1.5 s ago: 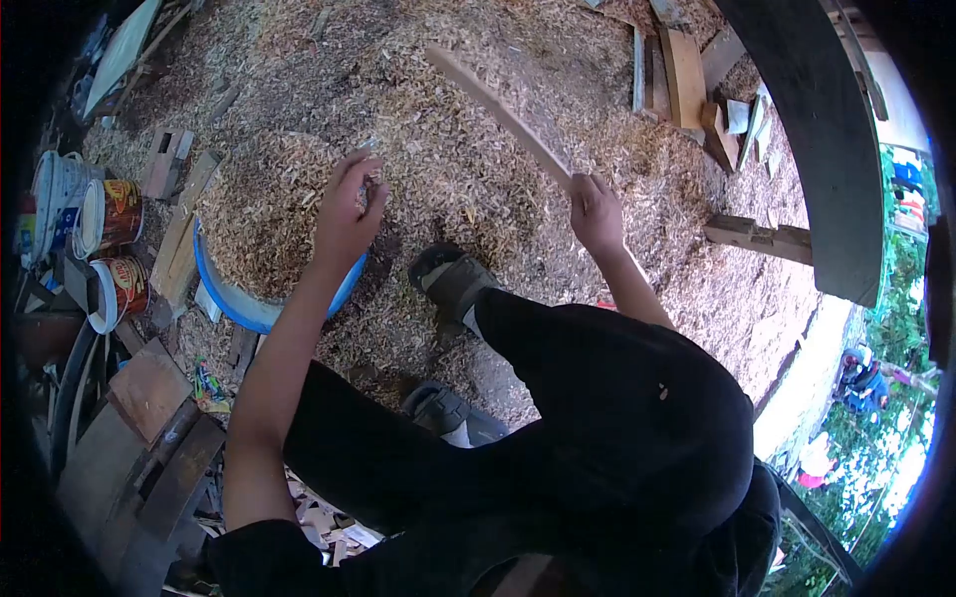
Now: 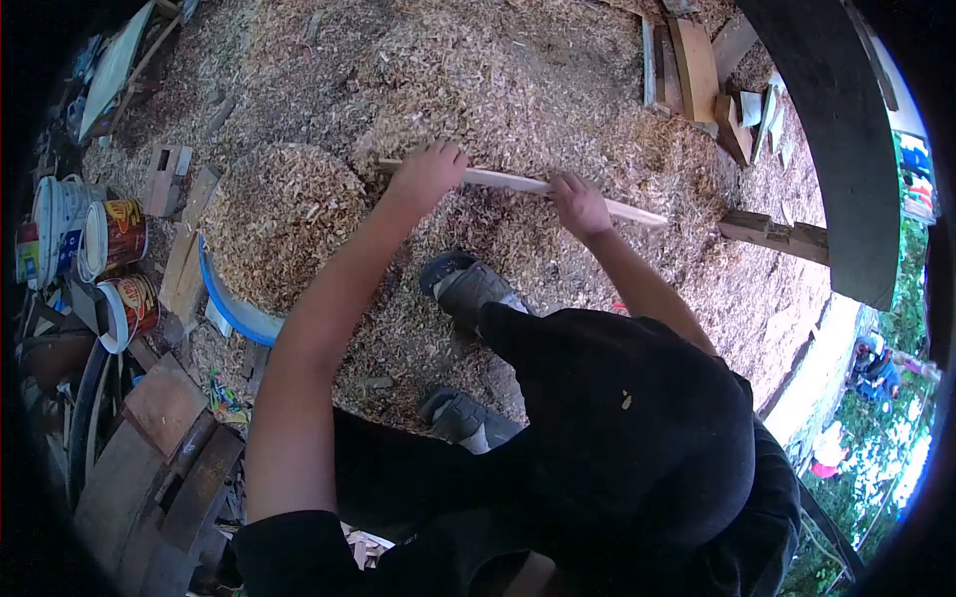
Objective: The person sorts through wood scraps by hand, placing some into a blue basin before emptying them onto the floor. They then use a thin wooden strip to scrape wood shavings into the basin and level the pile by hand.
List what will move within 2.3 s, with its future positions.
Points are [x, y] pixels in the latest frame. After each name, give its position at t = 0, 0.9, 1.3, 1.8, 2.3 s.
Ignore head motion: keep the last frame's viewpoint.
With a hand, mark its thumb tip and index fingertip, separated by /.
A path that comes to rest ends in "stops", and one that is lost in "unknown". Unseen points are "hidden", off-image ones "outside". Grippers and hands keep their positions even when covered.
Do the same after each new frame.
thin wooden strip: [523, 184] [461, 172] [450, 193] [467, 196] [467, 187]
left hand: [447, 173]/[451, 165] [371, 148]/[383, 136] [356, 174]/[360, 154] [341, 192]/[337, 173] [294, 220]/[284, 205]
right hand: [556, 194]/[553, 180] [480, 185]/[481, 178] [477, 206]/[477, 201] [488, 210]/[488, 208] [474, 203]/[478, 200]

